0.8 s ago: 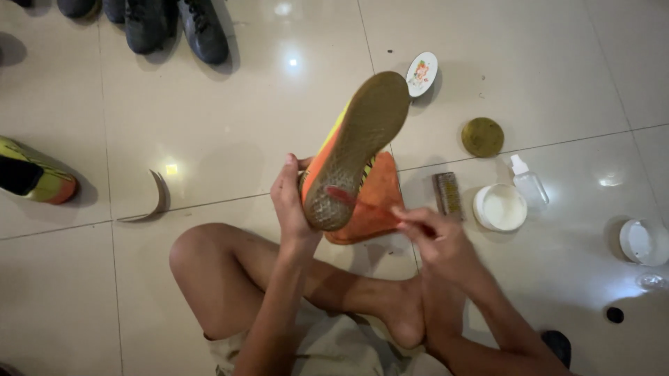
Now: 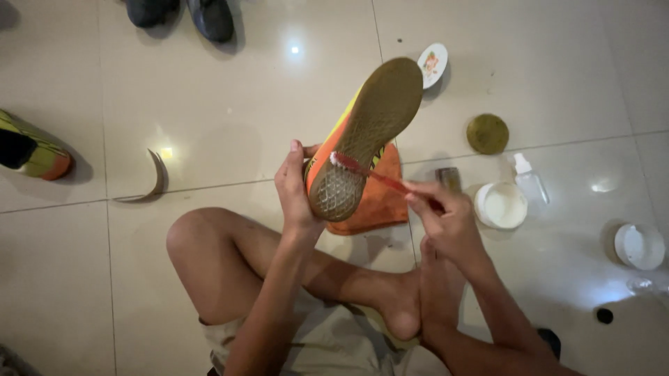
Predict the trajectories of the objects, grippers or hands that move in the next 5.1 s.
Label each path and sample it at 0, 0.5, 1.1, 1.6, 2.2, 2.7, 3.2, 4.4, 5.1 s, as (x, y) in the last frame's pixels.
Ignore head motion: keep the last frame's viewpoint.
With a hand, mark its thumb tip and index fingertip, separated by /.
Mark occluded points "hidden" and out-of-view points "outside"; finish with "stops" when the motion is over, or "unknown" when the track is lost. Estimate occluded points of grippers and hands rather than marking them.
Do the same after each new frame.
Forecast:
red toothbrush: (385, 181) (374, 188) (373, 209) (378, 199) (385, 188) (372, 211) (361, 228) (383, 196) (386, 188)
right hand: (407, 194)/(401, 183) (391, 207)/(386, 196) (393, 220)/(387, 209) (399, 214)/(395, 201) (404, 206)/(400, 196) (390, 222)/(390, 219) (383, 235)/(379, 228) (404, 209)/(400, 197) (410, 208)/(403, 191)

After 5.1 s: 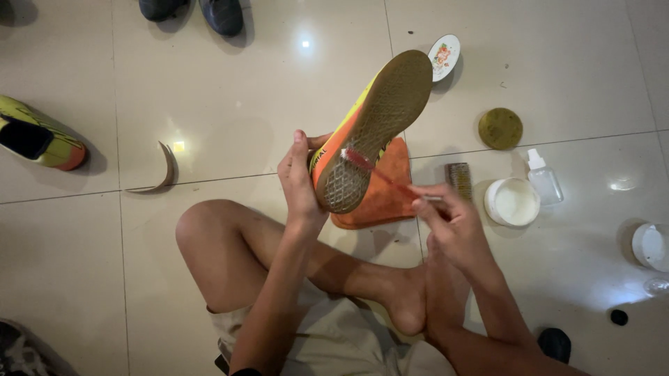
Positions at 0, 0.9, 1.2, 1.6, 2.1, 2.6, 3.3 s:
red toothbrush: (392, 182) (386, 190) (392, 182) (396, 180) (381, 211) (382, 207) (376, 214)
right hand: (415, 203)/(409, 185) (405, 205)/(388, 191) (411, 200)/(398, 180) (411, 200)/(402, 179) (397, 222)/(383, 207) (399, 220)/(387, 205) (391, 226)/(382, 213)

